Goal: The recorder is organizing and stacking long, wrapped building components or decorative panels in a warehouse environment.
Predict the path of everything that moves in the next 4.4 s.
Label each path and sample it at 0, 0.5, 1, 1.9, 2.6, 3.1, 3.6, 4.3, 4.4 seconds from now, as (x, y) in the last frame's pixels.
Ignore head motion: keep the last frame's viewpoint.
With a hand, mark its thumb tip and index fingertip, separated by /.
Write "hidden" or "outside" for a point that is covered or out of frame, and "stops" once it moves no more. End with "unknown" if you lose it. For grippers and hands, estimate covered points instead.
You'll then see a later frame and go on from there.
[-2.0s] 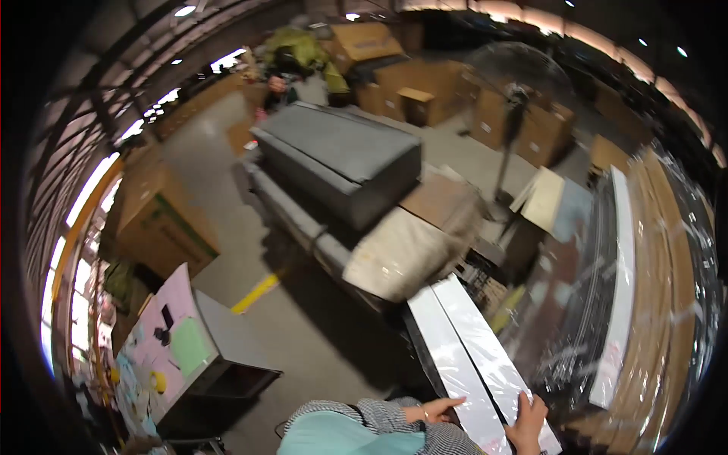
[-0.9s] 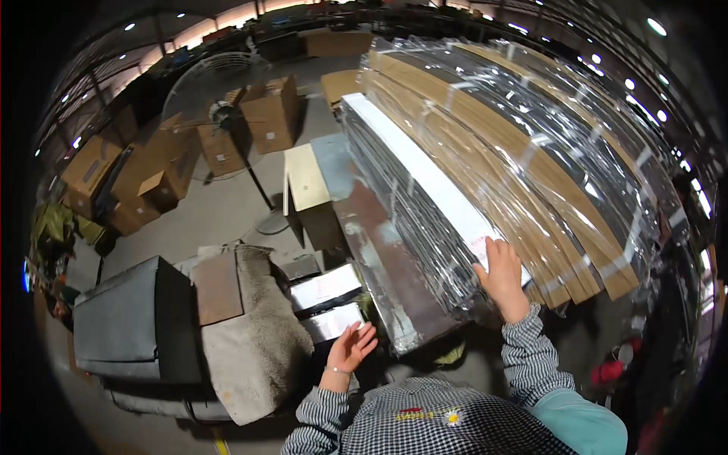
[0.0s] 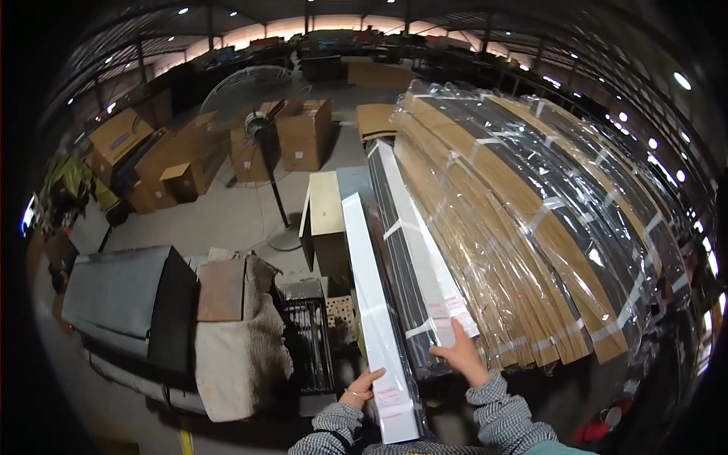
long white wrapped slat pack: (373, 307) (382, 349) (362, 389) (320, 423) (324, 324) (324, 324) hidden hidden hidden
long white wrapped slat pack: (421, 250) (410, 332) (380, 365) (322, 396) (325, 294) (325, 294) hidden hidden hidden
long white wrapped slat pack: hidden (425, 243) (425, 243) (425, 243) (419, 237) (392, 277) (388, 308) (371, 395) (370, 402)
long white wrapped slat pack: hidden hidden hidden hidden hidden (425, 270) (417, 288) (394, 380) (386, 383)
left hand: (383, 371)/(384, 362) (428, 424)/(414, 408) (421, 417)/(400, 418) (326, 386)/(331, 396) (336, 365)/(350, 369) (402, 358)/(384, 348) (423, 392)/(407, 384) (399, 420)/(378, 426) (395, 416)/(377, 424)
right hand: (431, 351)/(452, 319) (477, 439)/(493, 406) (481, 437)/(481, 408) (419, 379)/(399, 357) (444, 333)/(460, 306) (433, 353)/(451, 326) (444, 398)/(467, 369) (483, 432)/(481, 406) (482, 428)/(479, 401)

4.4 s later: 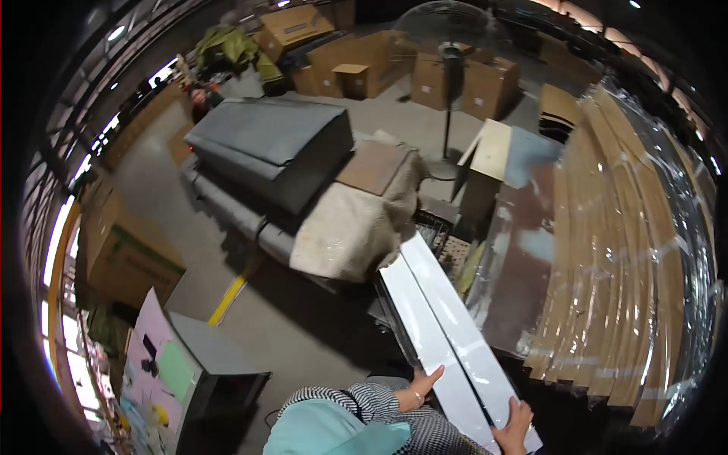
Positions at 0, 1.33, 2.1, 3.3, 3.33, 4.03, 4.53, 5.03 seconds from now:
long white wrapped slat pack: (430, 341) (439, 276) hidden hidden hidden hidden hidden hidden
long white wrapped slat pack: (461, 330) (499, 221) hidden hidden hidden hidden hidden hidden
long brown wrapped slat pack: hidden (680, 228) (653, 290) (506, 284) (506, 284) (499, 266) stops
long brown wrapped slat pack: hidden hidden hidden (525, 286) (524, 285) (541, 241) stops
left hand: (442, 366)/(419, 364) (406, 257)/(413, 264) (616, 256)/(614, 258) (469, 315)/(468, 312) (462, 316)/(462, 313) (325, 406)/(323, 405) (302, 404)/(303, 400) (262, 376)/(261, 372)
right hand: (492, 428)/(513, 402) (525, 269)/(546, 245) (639, 419)/(662, 397) (511, 391)/(526, 381) (514, 393)/(526, 384) (446, 414)/(446, 411) (464, 165)/(454, 152) (226, 326)/(226, 327)

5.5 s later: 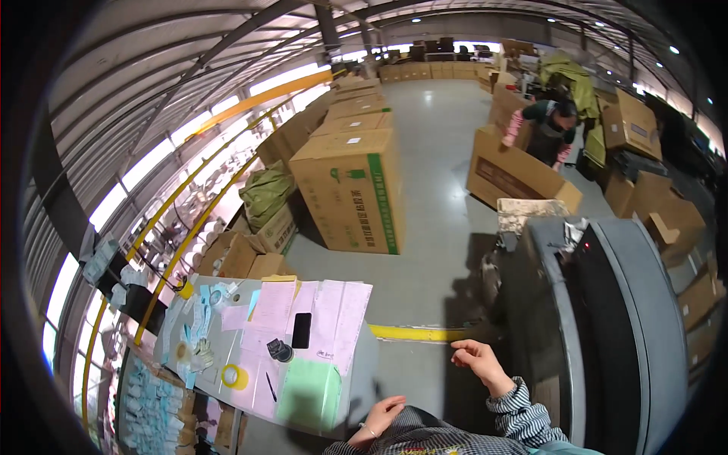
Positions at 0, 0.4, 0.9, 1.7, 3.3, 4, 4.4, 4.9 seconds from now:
large green-striped cardboard box: (353, 191) (353, 191) (353, 191) (401, 163) hidden hidden hidden hidden
left hand: (403, 407)/(406, 400) (376, 328)/(379, 325) (342, 255)/(342, 255) (364, 180)/(353, 174) (477, 138)/(465, 122) unknown
right hand: (458, 352)/(453, 349) (407, 284)/(405, 282) (382, 189)/(381, 181) (454, 165)/(460, 154) (485, 365)/(490, 380) outside unknown

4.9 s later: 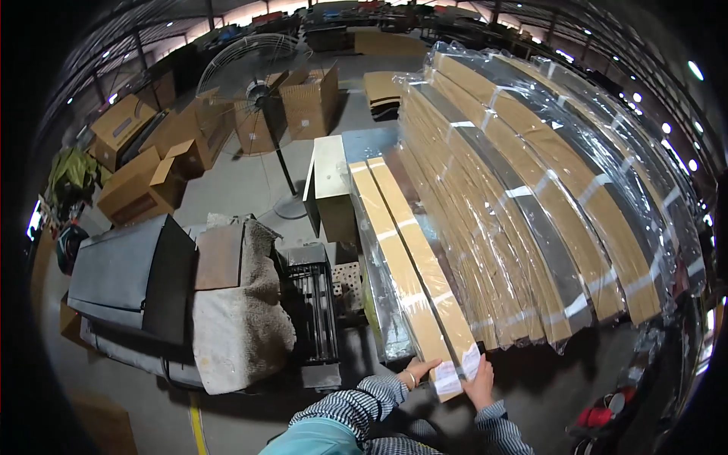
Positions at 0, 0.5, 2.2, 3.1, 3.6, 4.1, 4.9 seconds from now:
long brown wrapped slat pack: (398, 267) (414, 311) (349, 312) hidden hidden hidden hidden
long brown wrapped slat pack: (423, 256) (437, 295) (360, 267) hidden hidden hidden hidden
long brown wrapped slat pack: (506, 182) (506, 182) (506, 182) (421, 286) (398, 299) (402, 316) (340, 374)
long brown wrapped slat pack: hidden hidden hidden (519, 221) (429, 282) (430, 294) (339, 345)
left hand: (442, 365)/(437, 363) (449, 363)/(441, 358) (306, 322)/(324, 320) (410, 332)/(424, 330) (433, 356)/(422, 354) (436, 356)/(428, 354) (350, 355)/(362, 356)
right hand: (464, 385)/(488, 359) (481, 397)/(499, 368) (464, 294)/(480, 261) (508, 345)/(521, 315) (470, 382)/(487, 354) (476, 387)/(496, 356) (419, 360)/(412, 334)

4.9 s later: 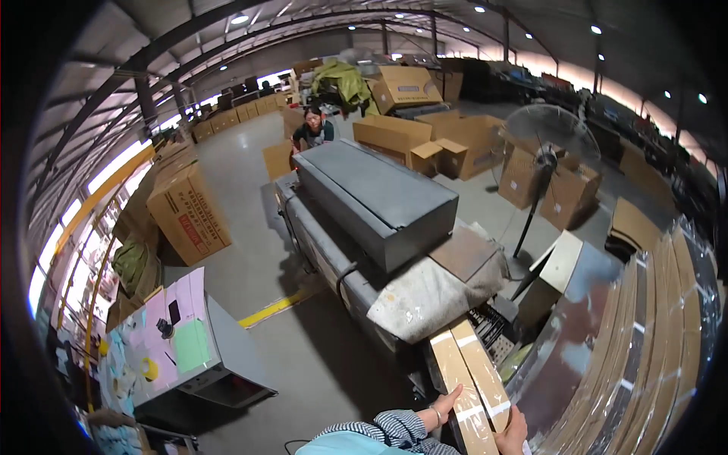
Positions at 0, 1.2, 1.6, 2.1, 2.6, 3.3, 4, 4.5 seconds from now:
long brown wrapped slat pack: (461, 387) (544, 349) (544, 349) hidden hidden hidden hidden hidden
long brown wrapped slat pack: (483, 370) (554, 331) (554, 331) hidden hidden hidden hidden hidden
long brown wrapped slat pack: (635, 341) (629, 367) (585, 373) (533, 385) (543, 392) (460, 410) (462, 376) (462, 379)
long brown wrapped slat pack: hidden hidden (607, 404) (600, 383) (564, 395) (489, 403) (483, 360) (492, 355)
left hand: (461, 387)/(460, 396) (500, 385)/(502, 396) (553, 414)/(547, 410) (482, 429)/(485, 434) outside (467, 439)/(455, 446) (456, 362)/(466, 371) (436, 340)/(449, 345)
right hand: (498, 429)/(514, 409) (578, 450)/(608, 439) (541, 451)/(572, 444) outside/(549, 451) outside outside (511, 412)/(524, 387) (497, 388)/(507, 365)

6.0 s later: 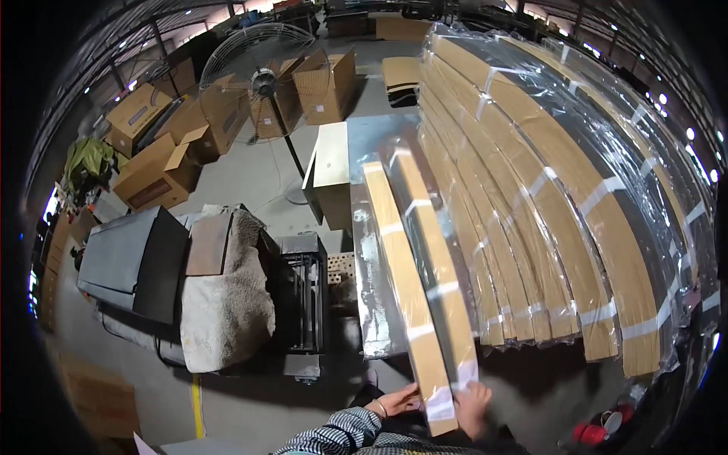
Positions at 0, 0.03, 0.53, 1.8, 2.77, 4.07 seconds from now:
long brown wrapped slat pack: (409, 284) (398, 284) (377, 307) (314, 342) (288, 336) hidden
long brown wrapped slat pack: (440, 259) (428, 262) (403, 289) (287, 325) (284, 309) hidden
long brown wrapped slat pack: hidden hidden hidden hidden (568, 209) (393, 298)
long brown wrapped slat pack: hidden hidden hidden hidden (631, 213) (417, 287)
left hand: (410, 377)/(421, 379) (413, 377)/(421, 377) (419, 376)/(415, 370) (300, 333)/(314, 343) (481, 259)/(494, 251) (426, 356)/(417, 353)
right hand: (451, 389)/(460, 368) (452, 397)/(461, 377) (446, 402)/(465, 373) (357, 345)/(344, 312) (638, 352)/(643, 332) (460, 399)/(479, 365)

